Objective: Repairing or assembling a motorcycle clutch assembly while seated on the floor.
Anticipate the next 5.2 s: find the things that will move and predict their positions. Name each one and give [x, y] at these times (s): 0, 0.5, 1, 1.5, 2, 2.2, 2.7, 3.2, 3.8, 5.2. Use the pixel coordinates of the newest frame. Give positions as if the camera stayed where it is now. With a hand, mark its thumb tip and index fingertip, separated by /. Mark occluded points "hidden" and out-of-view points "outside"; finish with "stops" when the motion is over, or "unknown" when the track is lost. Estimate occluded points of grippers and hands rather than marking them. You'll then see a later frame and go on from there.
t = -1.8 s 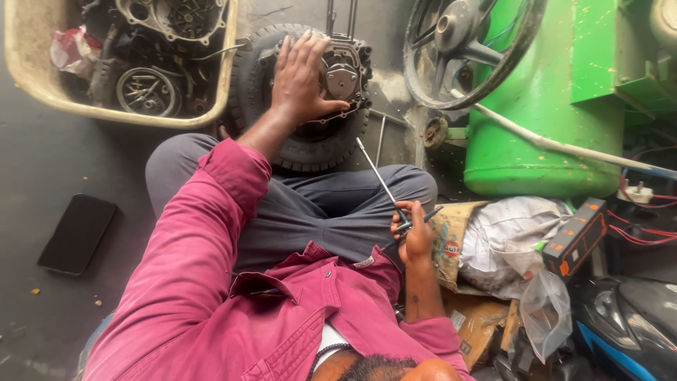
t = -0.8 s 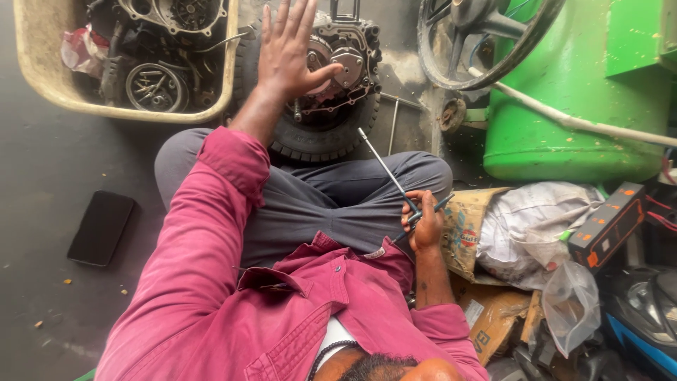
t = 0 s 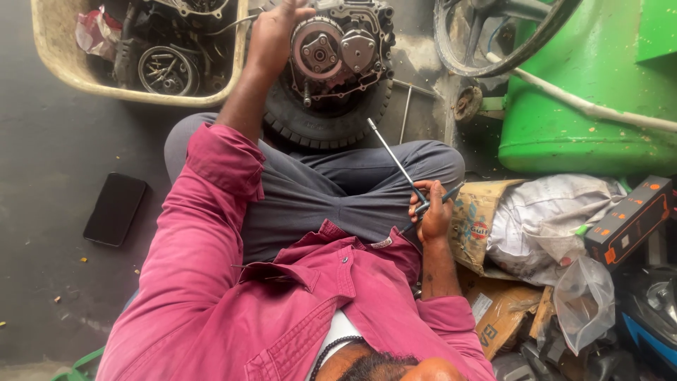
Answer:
T-handle socket wrench: [404, 173] [402, 170] [398, 173] [401, 169] [405, 110] [404, 105] [390, 101] [368, 94] [359, 68] [376, 35]
left hand: [298, 5]/[308, 12] [368, 72]/[344, 10] [356, 66]/[355, 18] [353, 73]/[343, 10] [348, 84]/[360, 28] [348, 87]/[365, 36] [366, 101]/[367, 45] [370, 90]/[363, 48] [356, 88]/[361, 62] [377, 68]/[378, 46]
right hand: [440, 182]/[418, 185] [439, 180]/[416, 183] [426, 184]/[412, 185] [417, 186]/[415, 184] [423, 140]/[434, 139] [423, 133]/[433, 133] [405, 121]/[416, 122] [377, 111]/[389, 78] [360, 70]/[381, 64] [360, 63]/[371, 66]

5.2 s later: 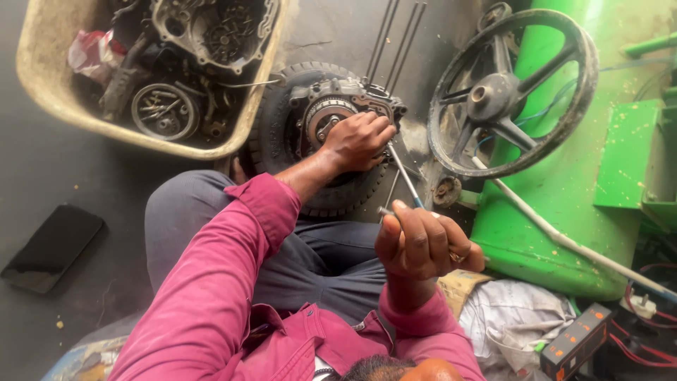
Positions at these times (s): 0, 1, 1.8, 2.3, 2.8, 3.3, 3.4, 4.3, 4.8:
T-handle socket wrench: [409, 184] [384, 196] [385, 171] [374, 196] [392, 188] [387, 181] [390, 184] [362, 189] [380, 192]
left hand: [380, 147]/[387, 130] [370, 152]/[388, 124] [366, 193]/[394, 178] [382, 212]/[383, 199] [387, 216]/[388, 216] [395, 217]/[385, 198] [399, 215]/[401, 201] [377, 213]/[366, 204] [382, 223]/[387, 213]
right hand: [390, 213]/[397, 206] [407, 212]/[395, 219] [352, 203]/[341, 200] [503, 245]/[541, 220] [396, 112]/[399, 102] [382, 119]/[380, 114] [382, 119]/[379, 114] [357, 127]/[371, 111] [354, 126]/[368, 111]

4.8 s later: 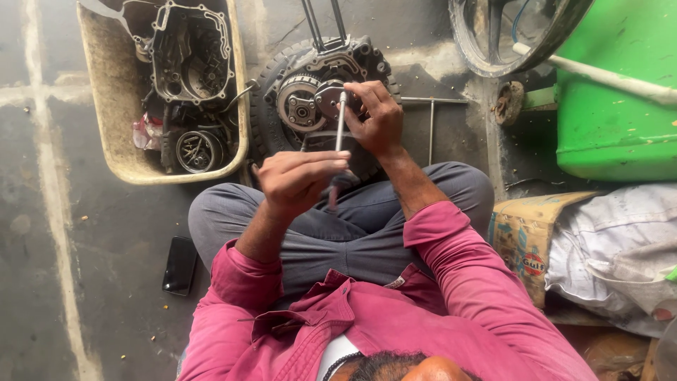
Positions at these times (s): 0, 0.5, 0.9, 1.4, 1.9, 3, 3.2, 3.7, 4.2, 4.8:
T-handle socket wrench: [338, 146] [332, 146] [326, 154] [288, 151] [296, 144] [302, 153] [304, 144] [307, 144] [304, 137] [327, 151]
left hand: [351, 178]/[348, 164] [338, 170]/[344, 151] [345, 176]/[339, 163] [285, 162]/[283, 150] [293, 153]/[291, 143] [300, 155]/[307, 146] [298, 157]/[304, 149] [306, 158]/[309, 149] [314, 146]/[307, 135] [320, 172]/[330, 157]
right hand: [340, 103]/[346, 84] [338, 103]/[341, 87] [339, 99]/[343, 90] [358, 104]/[365, 95] [358, 104]/[365, 95] [361, 101]/[368, 93] [362, 102]/[368, 93] [361, 103]/[368, 95] [363, 106]/[369, 96] [384, 91]/[381, 87]

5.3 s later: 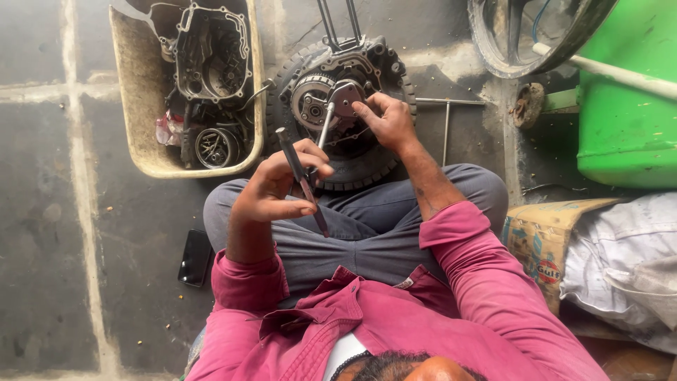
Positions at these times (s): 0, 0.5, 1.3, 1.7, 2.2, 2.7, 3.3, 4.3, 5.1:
T-handle socket wrench: [318, 148] [306, 145] [302, 147] [313, 139] [314, 135] [327, 120] [317, 124] [327, 130] [338, 134]
left hand: [313, 216]/[331, 171] [304, 193]/[289, 165] [291, 187]/[300, 180] [318, 163]/[320, 160] [339, 165]/[305, 151] [354, 156]/[335, 156] [309, 106]/[312, 114] [354, 138]/[352, 116] [364, 149]/[353, 138]
right hand: [355, 106]/[363, 110] [360, 94]/[363, 104] [345, 133]/[331, 92] [322, 111]/[353, 75] [332, 110]/[352, 74] [328, 105]/[350, 72] [327, 103]/[356, 73] [336, 107]/[354, 79] [327, 106]/[349, 79]

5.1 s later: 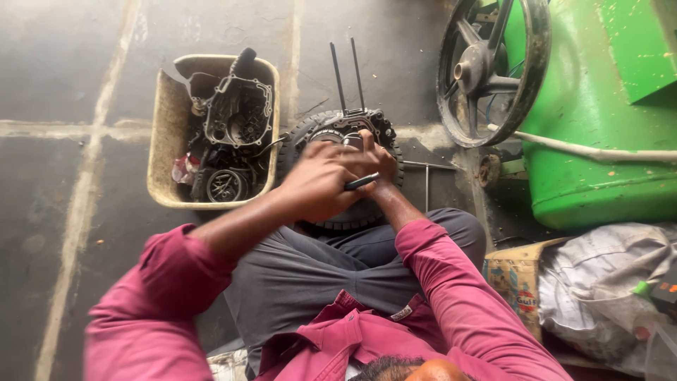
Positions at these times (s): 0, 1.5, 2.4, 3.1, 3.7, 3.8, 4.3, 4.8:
T-handle socket wrench: [344, 175] [323, 169] [326, 178] [328, 193] [314, 179] [329, 183] [328, 180] [333, 182]
left hand: [366, 188]/[357, 179] [345, 186]/[346, 195] [360, 204]/[322, 193] [316, 218]/[299, 161] [320, 157]/[325, 144] [335, 176]/[339, 153] [340, 178]/[341, 170] [343, 179]/[345, 166]
right hand: [334, 154]/[355, 132] [324, 157]/[350, 125] [323, 163]/[346, 132] [320, 168]/[342, 135] [323, 163]/[346, 131] [329, 158]/[348, 132] [336, 159]/[356, 134] [352, 157]/[356, 136]

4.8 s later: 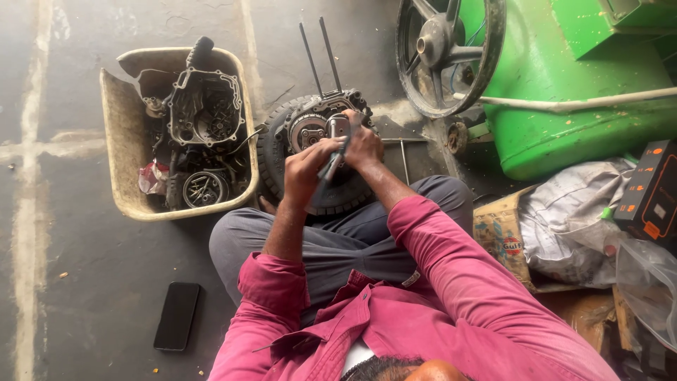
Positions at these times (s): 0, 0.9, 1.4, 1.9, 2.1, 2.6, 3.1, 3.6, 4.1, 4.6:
T-handle socket wrench: [332, 159] [291, 130] [279, 134] [298, 159] [308, 160] [323, 157] [330, 162] [344, 145] [349, 164] [315, 177]
left hand: [341, 154]/[342, 141] [261, 131]/[273, 123] [258, 132]/[268, 119] [313, 151]/[317, 145] [328, 153]/[325, 147] [336, 161]/[340, 144] [349, 164]/[340, 158] [347, 139]/[347, 121] [338, 136]/[330, 98] [350, 132]/[340, 101]
right hand: [344, 133]/[346, 111] [363, 106]/[368, 104] [397, 152]/[398, 151] [406, 135]/[402, 129] [404, 137]/[401, 130] [394, 139]/[397, 131] [380, 131]/[384, 126] [347, 165]/[343, 136] [327, 181]/[319, 175] [303, 228]/[302, 211]

